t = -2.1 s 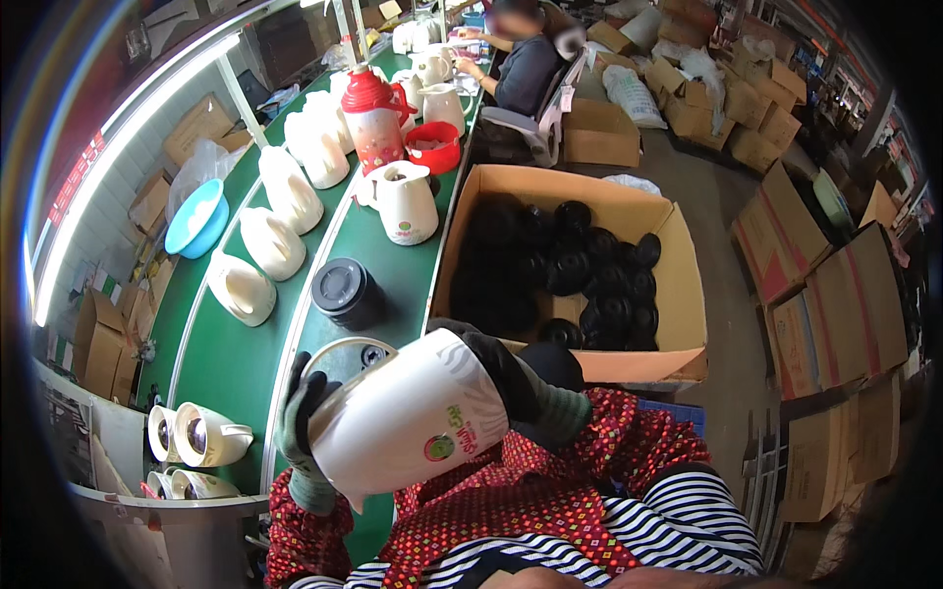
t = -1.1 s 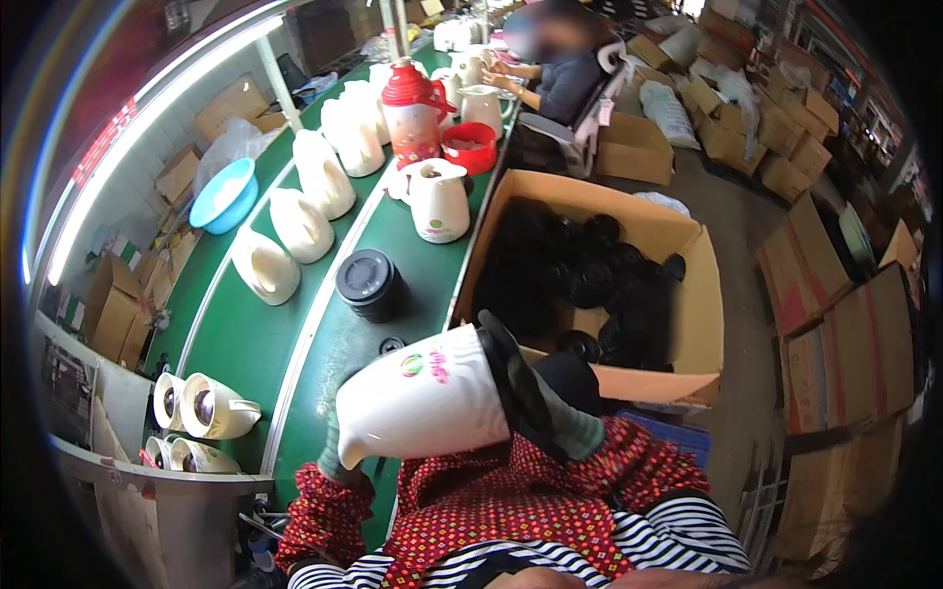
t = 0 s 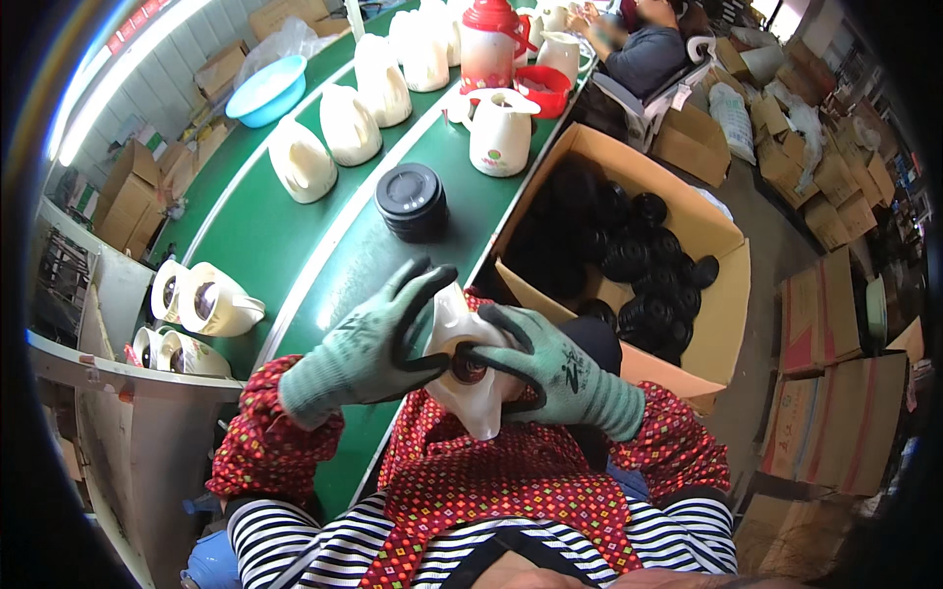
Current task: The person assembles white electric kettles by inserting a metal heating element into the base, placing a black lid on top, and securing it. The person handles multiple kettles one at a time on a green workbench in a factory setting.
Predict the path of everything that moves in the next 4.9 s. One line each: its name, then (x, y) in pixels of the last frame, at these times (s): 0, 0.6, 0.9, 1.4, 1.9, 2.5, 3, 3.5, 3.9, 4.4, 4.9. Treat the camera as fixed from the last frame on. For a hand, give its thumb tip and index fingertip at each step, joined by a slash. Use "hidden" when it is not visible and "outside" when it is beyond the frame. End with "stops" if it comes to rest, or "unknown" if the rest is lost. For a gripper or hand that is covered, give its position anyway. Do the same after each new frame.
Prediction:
white kettle with flower logo: (471, 364) (476, 354) (479, 355) (488, 353) (486, 365) (480, 361) (481, 356) (508, 396) (529, 371) (547, 319) (553, 341)
round black kettle base: hidden hidden hidden hidden hidden hidden hidden (501, 328) (524, 329) (538, 324) (552, 343)
black T-handle socket wrench: (372, 329) (372, 329) (372, 329) (372, 329) (372, 329) (372, 329) (372, 329) (372, 329) (380, 325) (539, 274) (549, 293)
left hand: (436, 373)/(448, 281) (456, 409)/(476, 357) (451, 409)/(476, 360) (471, 407)/(486, 354) (451, 399)/(435, 309) (467, 353)/(476, 308) (412, 312)/(412, 284) (446, 327)/(432, 296) (371, 352)/(368, 321) (501, 285)/(523, 242) (539, 310)/(535, 260)
right hand: (496, 421)/(464, 346) (497, 426)/(480, 364) (490, 418)/(479, 364) (505, 405)/(490, 357) (497, 323)/(497, 304) (483, 354)/(498, 318) (516, 374)/(534, 316) (523, 328)/(527, 318) (544, 344)/(543, 329) (523, 265)/(520, 262) (548, 291)/(535, 281)

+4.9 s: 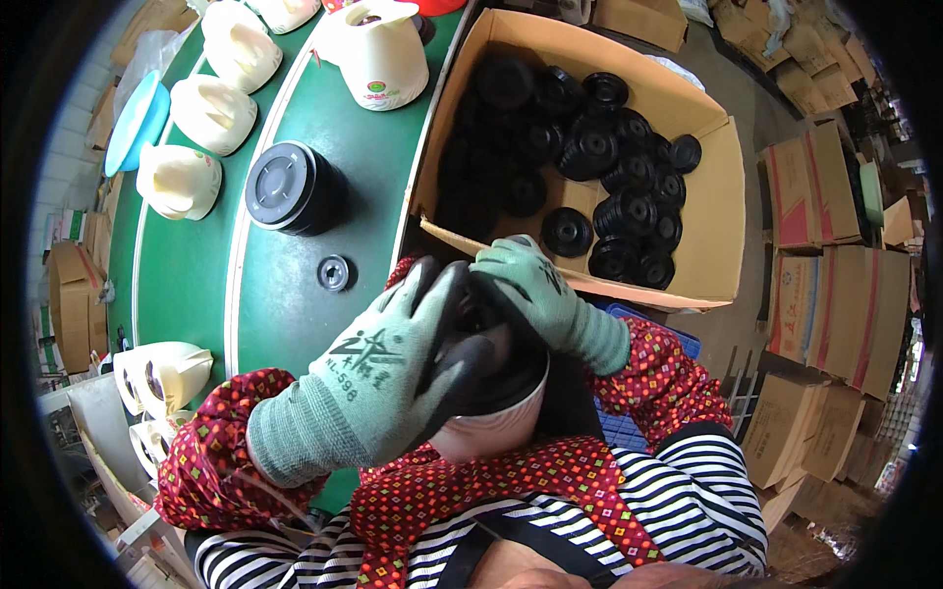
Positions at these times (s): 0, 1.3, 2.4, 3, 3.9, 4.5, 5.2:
white kettle with flower logo: (486, 412) (432, 398) (157, 236) stops
white kettle with flower logo: (169, 378) (169, 378) (169, 378) (171, 358) (301, 356) (309, 387) (274, 404)
round black kettle base: (498, 371) (442, 314) hidden hidden hidden hidden hidden
round black kettle base: (280, 183) (280, 183) (280, 183) (280, 183) (280, 183) (280, 186) (315, 333)
black T-handle socket wrench: (471, 324) (328, 347) (322, 362) (322, 362) (322, 362) hidden hidden
left hand: (459, 363)/(441, 271) (325, 375)/(310, 377) (159, 239)/(161, 242) (201, 375)/(176, 373) (292, 392)/(257, 343) (305, 382)/(293, 346) (302, 382)/(294, 351)
right hand: (477, 298)/(458, 280) (457, 331)/(465, 296) (356, 340)/(336, 315) (344, 327)/(333, 314) (382, 318)/(361, 278) (251, 259)/(253, 212) (307, 414)/(248, 296)

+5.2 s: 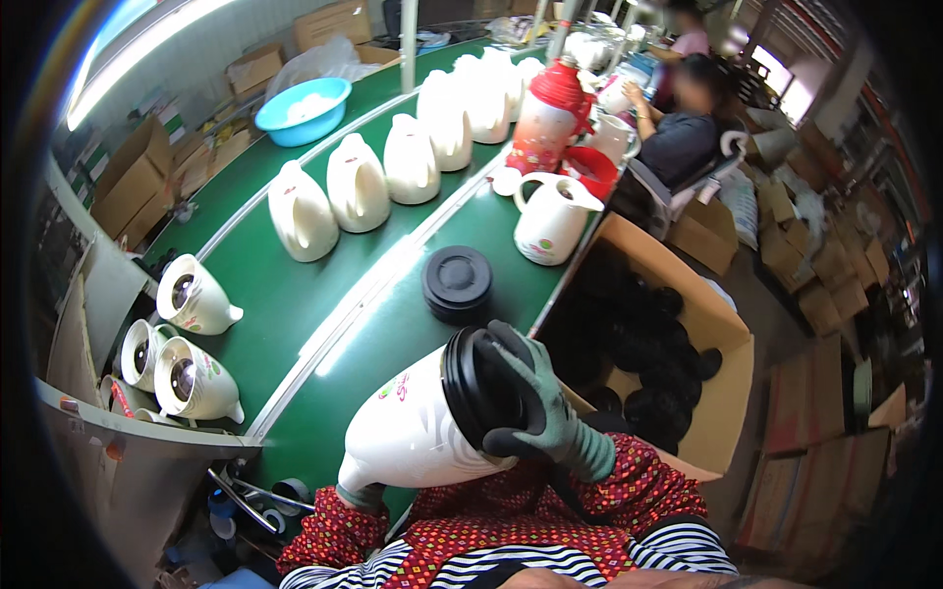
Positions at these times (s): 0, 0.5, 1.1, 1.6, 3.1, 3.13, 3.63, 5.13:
white kettle with flower logo: (420, 427) (480, 447) (496, 458) (495, 454) (529, 439) (533, 435) (539, 479) (546, 463)
round black kettle base: (486, 390) (574, 432) (571, 438) (571, 439) (601, 431) (597, 431) hidden hidden
left hand: (421, 426)/(418, 399) (441, 435)/(428, 410) (452, 438)/(460, 417) (457, 449)/(464, 422) (492, 419)/(492, 392) (497, 416)/(495, 389) (500, 533)/(548, 475) (526, 517)/(548, 447)
right hand: (482, 442)/(487, 335) (588, 447)/(568, 388) (577, 422)/(542, 396) (565, 428)/(536, 399) (611, 435)/(595, 395) (609, 439)/(598, 397) (561, 529)/(553, 484) (598, 480)/(614, 433)

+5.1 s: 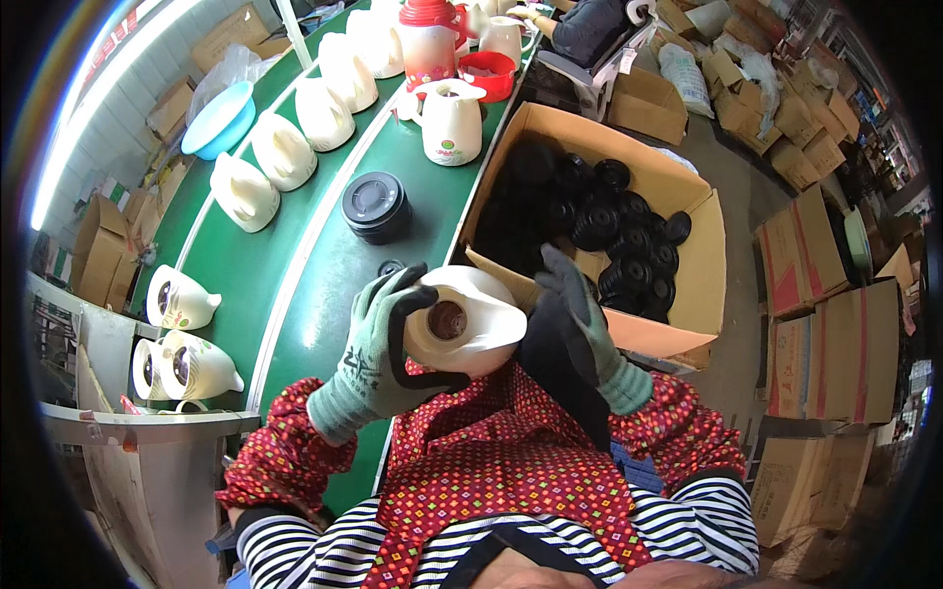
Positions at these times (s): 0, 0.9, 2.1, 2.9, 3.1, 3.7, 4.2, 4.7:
white kettle with flower logo: (460, 321) (506, 340) (534, 327) (498, 291) (500, 300) (450, 258) (253, 248) (256, 227)
white kettle with flower logo: (180, 299) (180, 299) (180, 299) (180, 299) (180, 299) (180, 299) (180, 299) (183, 279)
round black kettle base: hidden (495, 312) (535, 324) (481, 297) (495, 285) hidden hidden hidden
black T-handle socket wrench: hidden (377, 315) (513, 305) (486, 306) (465, 279) (363, 322) stops
left hand: (456, 380)/(432, 291) (374, 336)/(362, 301) (511, 263)/(521, 230) (475, 252)/(480, 241) (436, 261)/(431, 264) (382, 364)/(345, 312) (254, 276)/(259, 275) (216, 280)/(176, 278)
right hand: (518, 327)/(524, 277) (506, 337)/(498, 316) (518, 259)/(504, 265) (498, 312)/(504, 259) (523, 339)/(510, 262) (507, 190)/(487, 197) (392, 285)/(388, 276) (392, 312)/(386, 300)

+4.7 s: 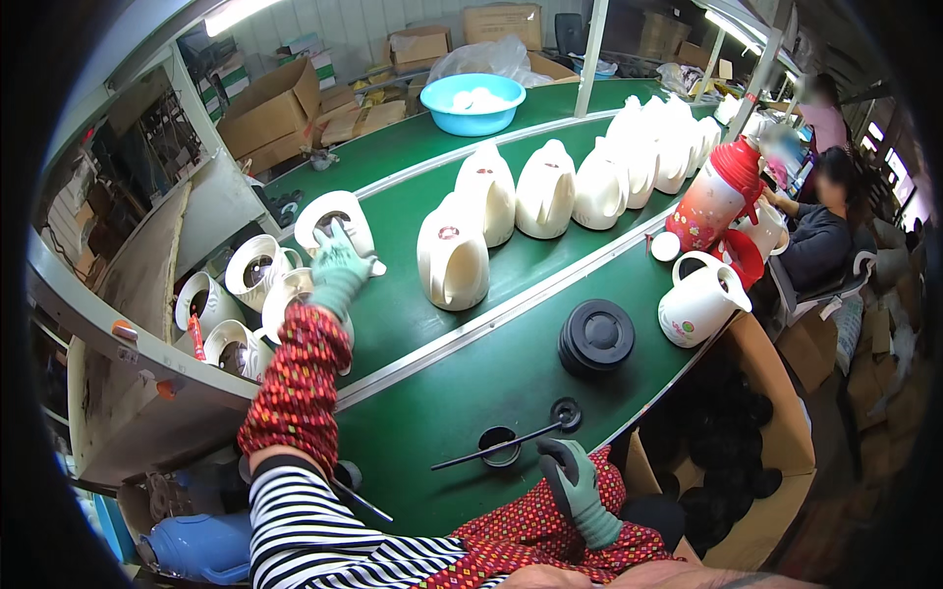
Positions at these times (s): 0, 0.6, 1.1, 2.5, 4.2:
white kettle with flower logo: (336, 234) (353, 200) (629, 472) (531, 484) (634, 565)
round black kettle base: (600, 331) (600, 331) (600, 331) (603, 463) (662, 540)
left hand: (371, 262)/(328, 222) (347, 248)/(341, 222) (523, 482)/(565, 440) (509, 451)/(530, 434) (591, 504)/(632, 460)
right hand: (542, 462)/(543, 443) (545, 431)/(556, 392) (660, 458)/(640, 428) (584, 511)/(627, 417) (660, 537)/(666, 492)

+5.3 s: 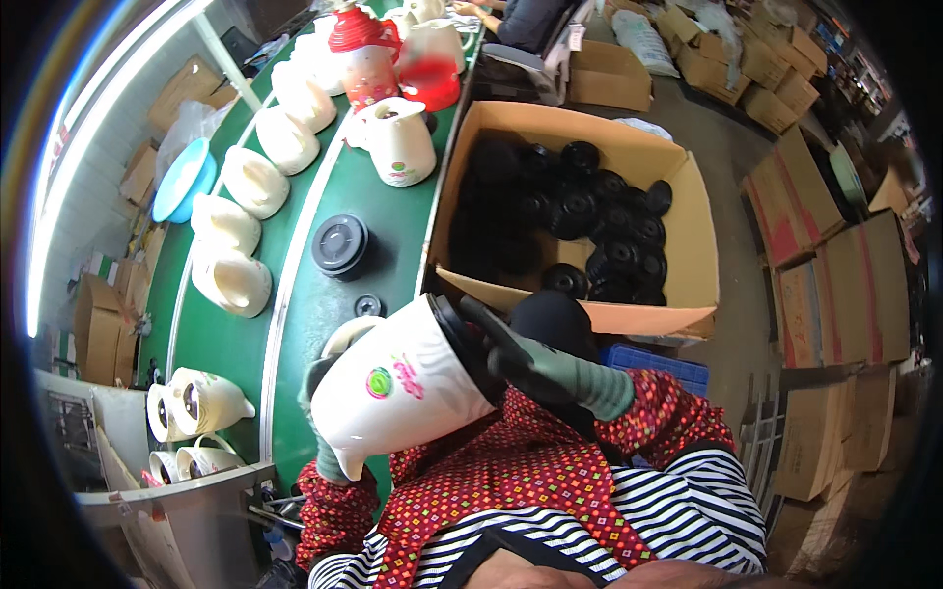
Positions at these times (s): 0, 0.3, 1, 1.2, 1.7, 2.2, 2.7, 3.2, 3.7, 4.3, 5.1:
white kettle with flower logo: (398, 386) (397, 393) (402, 393) (403, 391) (396, 389) (387, 380) (384, 404) (410, 368) (429, 378) (452, 372) (419, 393)
round black kettle base: (469, 349) (458, 346) (467, 351) (469, 346) (463, 348) (461, 339) (467, 378) (493, 350) hidden hidden hidden
left hand: (365, 386)/(361, 370) (375, 391)/(377, 378) (391, 387)/(400, 379) (384, 380)/(394, 373) (374, 383)/(370, 365) (318, 376)/(324, 358) (388, 389)/(389, 362) (369, 361)/(347, 329) (423, 433)/(427, 372) (456, 428)/(456, 374) (413, 393)/(395, 309)
right hand: (483, 362)/(459, 308) (458, 402)/(437, 298) (471, 404)/(447, 305) (472, 376)/(451, 299) (478, 387)/(447, 283) (471, 368)/(443, 311) (475, 441)/(429, 356) (480, 361)/(467, 296) (478, 419)/(435, 372) (486, 421)/(461, 377) (435, 390)/(424, 333)

